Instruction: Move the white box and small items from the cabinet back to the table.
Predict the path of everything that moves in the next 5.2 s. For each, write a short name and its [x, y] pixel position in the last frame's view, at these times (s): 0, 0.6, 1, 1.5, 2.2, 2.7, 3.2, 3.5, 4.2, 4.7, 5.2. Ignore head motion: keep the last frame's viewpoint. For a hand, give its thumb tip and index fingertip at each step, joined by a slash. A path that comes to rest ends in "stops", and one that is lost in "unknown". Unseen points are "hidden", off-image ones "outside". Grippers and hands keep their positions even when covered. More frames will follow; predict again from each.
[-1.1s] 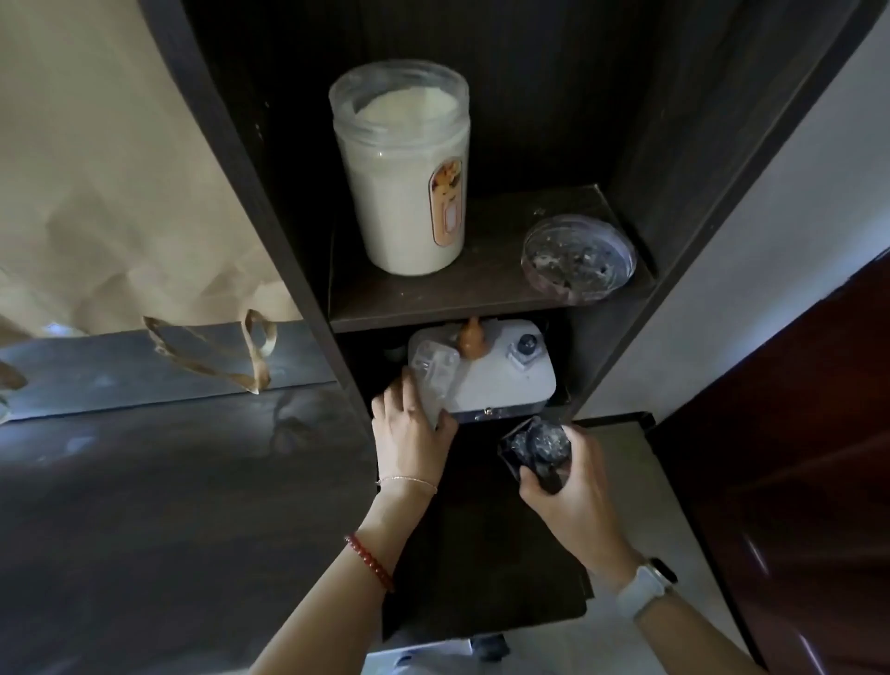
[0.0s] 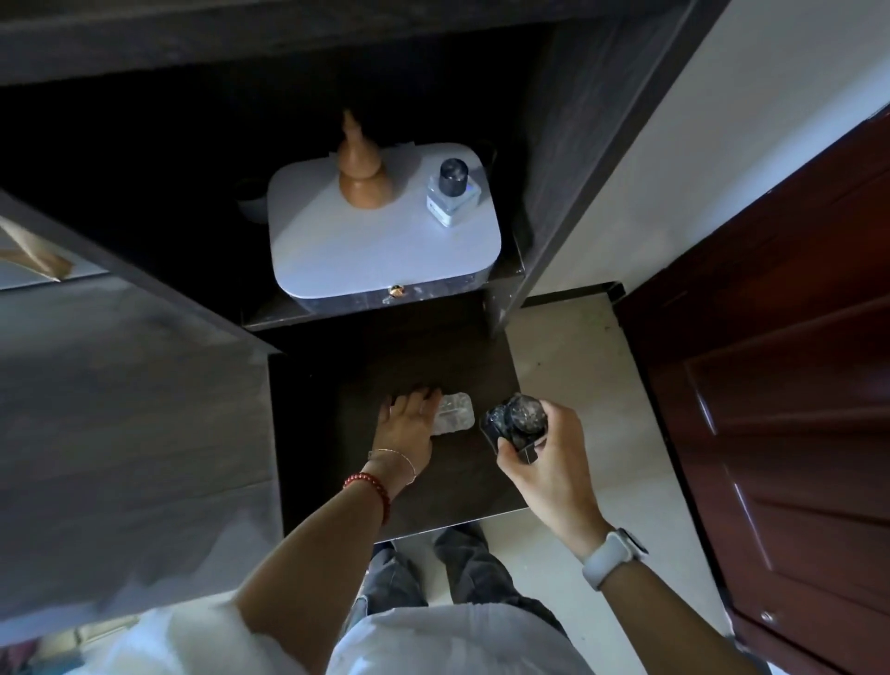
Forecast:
clear plastic case: [446, 413] [424, 418] stops
dark glass perfume bottle: [515, 423] outside outside outside outside outside hidden hidden hidden hidden hidden
small orange gourd: [362, 170] [362, 170] [362, 170] [362, 170] [362, 170] [362, 170] [362, 170] [362, 170] [338, 196] [102, 363] [145, 286]
small clear bottle with black cap: [452, 193] [452, 193] [452, 193] [452, 193] [452, 193] [452, 193] [452, 193] [452, 193] [463, 213] [191, 413] [219, 283]
left hand: [427, 427]/[437, 379] outside outside outside outside outside outside [283, 340]/[292, 276] [352, 204]/[337, 199] [122, 387]/[99, 362] [149, 298]/[128, 269]
right hand: [499, 443]/[528, 405] [19, 552]/[29, 472] outside outside outside outside [70, 622]/[159, 525] [419, 404]/[438, 356] [444, 239]/[470, 190] [161, 431]/[176, 390] [196, 285]/[226, 263]

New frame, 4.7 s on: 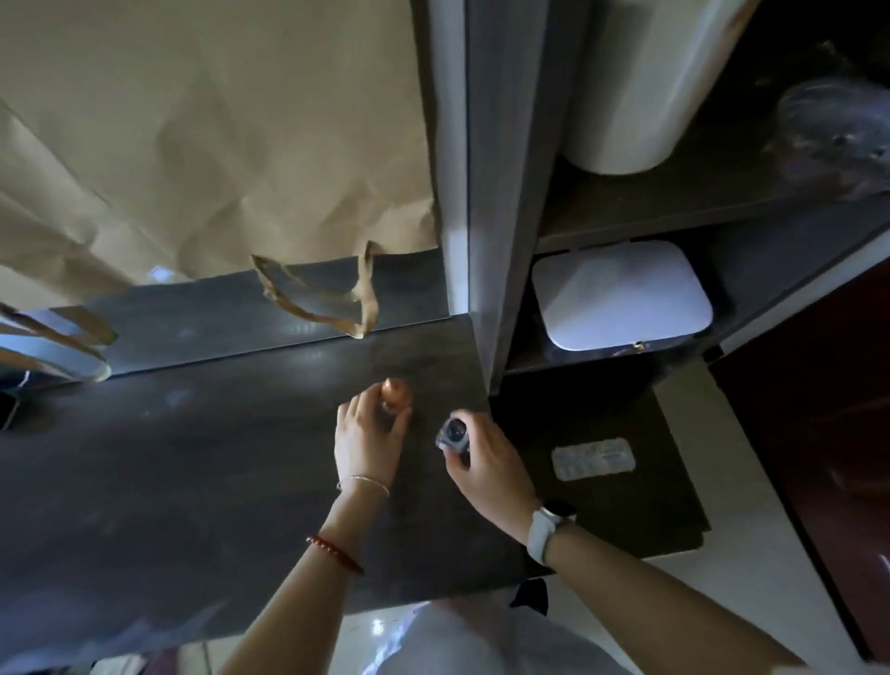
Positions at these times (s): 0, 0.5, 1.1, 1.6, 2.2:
small orange gourd: [394, 395] [398, 341] stops
small clear bottle with black cap: [453, 436] [445, 340] stops
white box with gold clasp: [622, 298] [622, 298] [622, 298] [615, 303] [630, 354]
left hand: [405, 414]/[386, 395] [402, 350]/[383, 329] [468, 433]/[470, 408] [589, 366]/[549, 301] [589, 425]/[555, 358]
right hand: [443, 446]/[449, 416] [436, 341]/[455, 325] [567, 446]/[565, 421] [665, 325]/[710, 286] [664, 390]/[736, 351]

